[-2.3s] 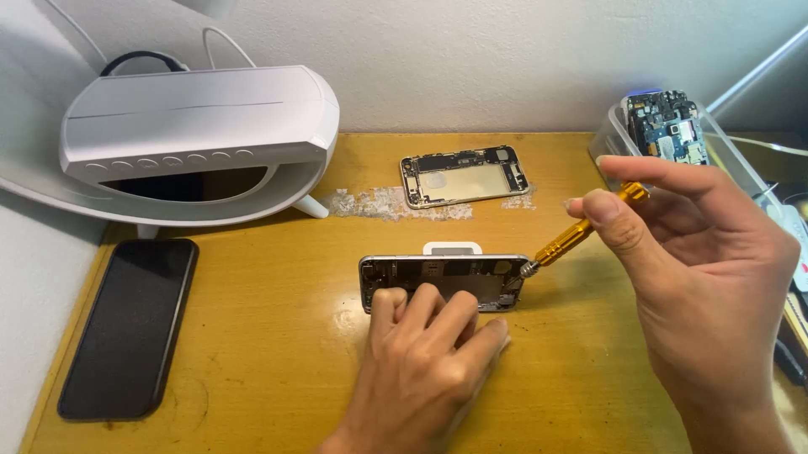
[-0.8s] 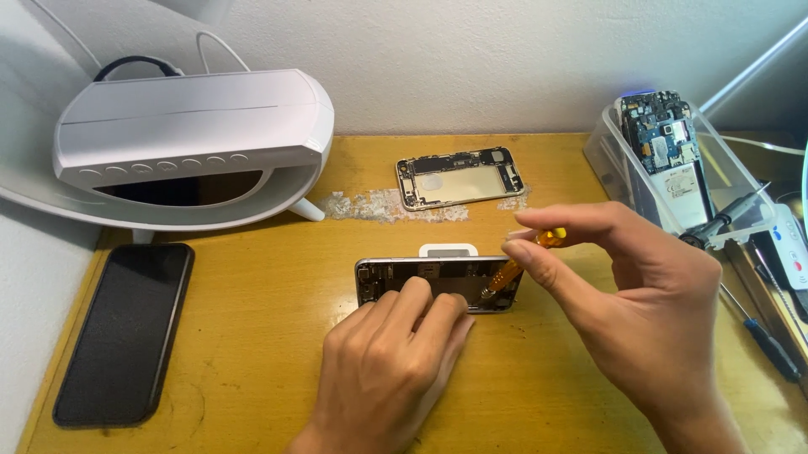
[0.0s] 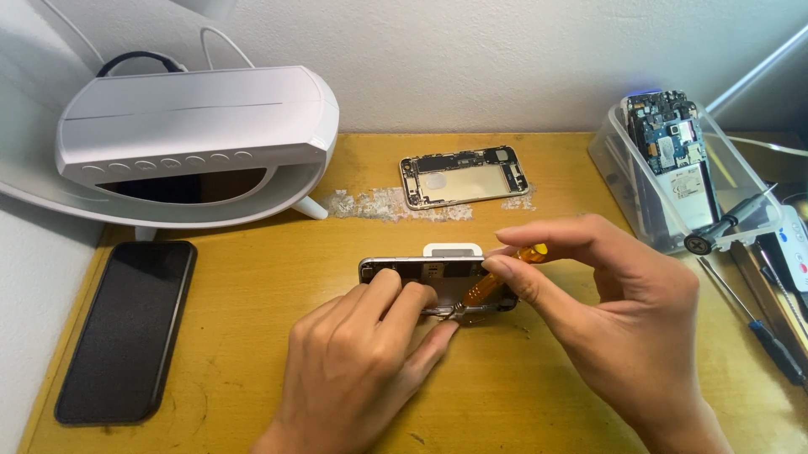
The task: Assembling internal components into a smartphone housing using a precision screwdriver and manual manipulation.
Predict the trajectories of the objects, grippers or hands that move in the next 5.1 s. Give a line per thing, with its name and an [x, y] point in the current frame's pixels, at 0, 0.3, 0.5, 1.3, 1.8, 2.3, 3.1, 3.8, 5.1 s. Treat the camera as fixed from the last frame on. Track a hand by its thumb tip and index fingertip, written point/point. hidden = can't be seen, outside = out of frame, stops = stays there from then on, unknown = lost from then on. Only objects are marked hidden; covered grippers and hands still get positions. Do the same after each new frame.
gold precision screwdriver: [492, 282] [519, 271] [533, 268] [539, 266] [548, 264] [546, 267] [532, 274] [463, 279] [464, 277]
small thin metal bracket: [442, 315] [458, 322] [464, 319] hidden hidden [475, 329] [396, 328] [332, 328] [332, 328]
left hand: [445, 314]/[416, 314] [452, 332]/[425, 336] [463, 338]/[434, 333] [485, 329]/[464, 342] [477, 354]/[479, 331] [469, 351]/[442, 369] [399, 352]/[379, 353] [391, 293]/[376, 275] [387, 290]/[374, 284]
right hand: [494, 265]/[507, 238] [521, 247]/[539, 219] [534, 240]/[556, 212] [541, 240]/[560, 211] [550, 236]/[570, 207] [548, 238]/[568, 209] [533, 251]/[549, 215] [468, 258]/[481, 231] [469, 256]/[480, 234]

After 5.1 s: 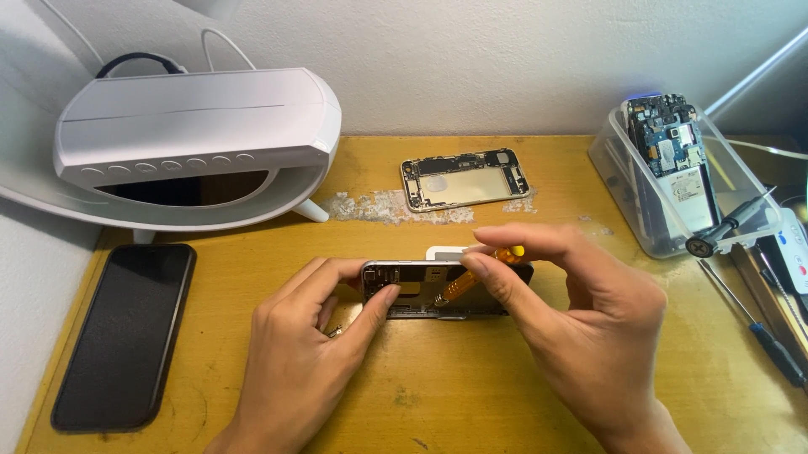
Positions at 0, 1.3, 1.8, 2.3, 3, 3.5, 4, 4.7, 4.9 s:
gold precision screwdriver: [470, 279] [436, 269] [438, 258] [437, 266] [437, 277] [436, 273] [443, 279] [546, 295] [546, 294]
left hand: [391, 292]/[377, 286] [392, 293]/[388, 264] [391, 293]/[389, 263] [390, 296]/[386, 266] [391, 294]/[385, 261] [391, 295]/[385, 262] [391, 295]/[384, 268] [468, 385]/[477, 336] [481, 401]/[490, 346]
right hand: [474, 258]/[486, 236] [432, 251]/[418, 200] [409, 257]/[416, 206] [423, 256]/[413, 210] [422, 253]/[423, 214] [433, 254]/[415, 211] [439, 257]/[434, 215] [549, 267]/[566, 227] [553, 271]/[565, 230]

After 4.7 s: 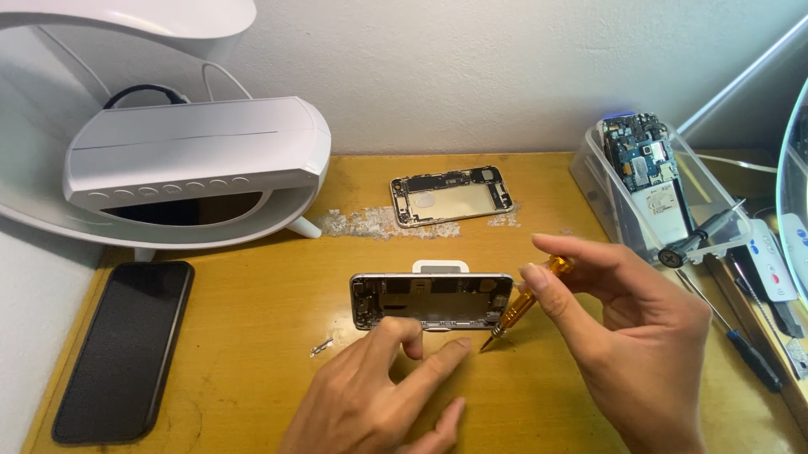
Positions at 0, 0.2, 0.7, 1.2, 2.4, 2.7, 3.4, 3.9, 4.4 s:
gold precision screwdriver: [523, 303] [524, 302] [526, 301] [515, 292] [398, 277] [398, 277] [399, 278] [390, 285] [386, 282]
left hand: [452, 391]/[460, 343] [465, 407]/[473, 353] [470, 412]/[472, 350] [399, 325]/[385, 291] [360, 302]/[358, 298] stops
right hand: [526, 276]/[540, 238] [530, 280]/[541, 241] [528, 279]/[539, 240] [521, 262]/[552, 225] [388, 255]/[389, 228] [390, 256]/[391, 228] [391, 256]/[392, 229] [373, 264]/[378, 240] [363, 266]/[369, 228]

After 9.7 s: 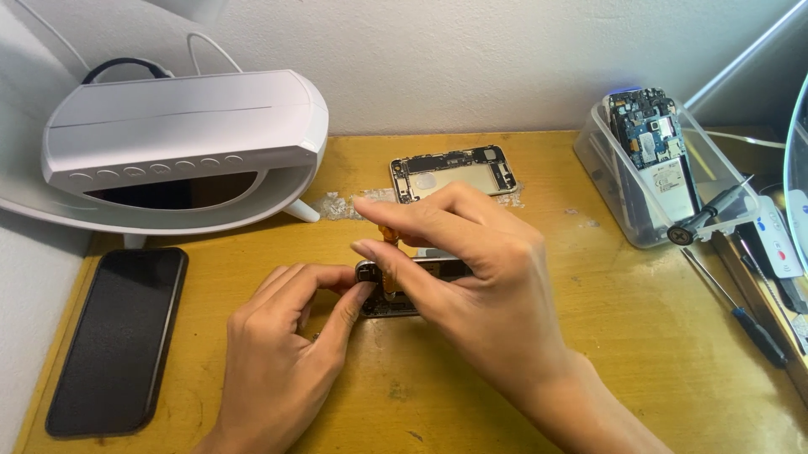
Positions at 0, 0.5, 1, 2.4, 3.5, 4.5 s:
gold precision screwdriver: [390, 265] [387, 269] [382, 259] [389, 262] [549, 302] [574, 294]
left hand: [365, 289]/[360, 288] [366, 289]/[358, 287] [365, 288]/[361, 288] [365, 287]/[362, 285] [499, 344]/[481, 337] [483, 352]/[469, 351]
right hand: [365, 243]/[362, 196] [363, 249]/[357, 210] [377, 248]/[352, 203] [371, 256]/[368, 206] [556, 275]/[585, 239] [582, 266]/[612, 232]

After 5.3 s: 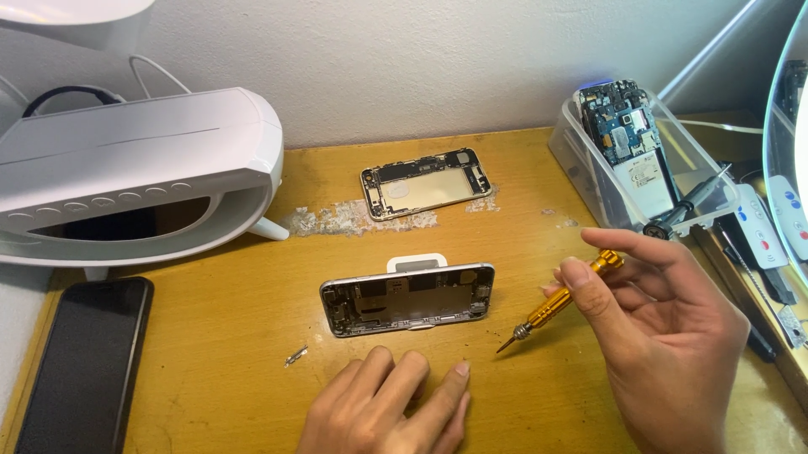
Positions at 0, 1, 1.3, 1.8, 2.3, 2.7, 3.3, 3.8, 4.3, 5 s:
gold precision screwdriver: [554, 303] [555, 305] [557, 304] [554, 305] [554, 306] [581, 284] [495, 207] [592, 171] [626, 234] [589, 254]
open silver smartphone housing: [408, 299] [408, 299] [408, 299] [408, 299] [408, 299] [408, 299] [328, 254] [334, 268] [375, 288] [389, 300]
small white phone stand: [417, 262] [417, 262] [417, 262] [417, 262] [417, 262] [417, 262] [419, 297] [510, 210] [540, 211] [531, 207]
left hand: [462, 377]/[458, 372] [460, 377]/[462, 362] [464, 379]/[464, 372] [470, 387]/[472, 362] [471, 387]/[471, 351] [357, 304]/[331, 263] [248, 271]/[251, 259] [264, 279]/[263, 266] [326, 281]/[323, 251] [348, 357]/[342, 270]
right hand: [564, 269]/[587, 233] [566, 267]/[585, 233] [567, 265]/[586, 231] [564, 267]/[582, 231] [564, 268]/[583, 232] [521, 278]/[507, 242] [439, 288]/[432, 219] [517, 220]/[532, 186] [550, 235]/[567, 179] [555, 256]/[668, 171]

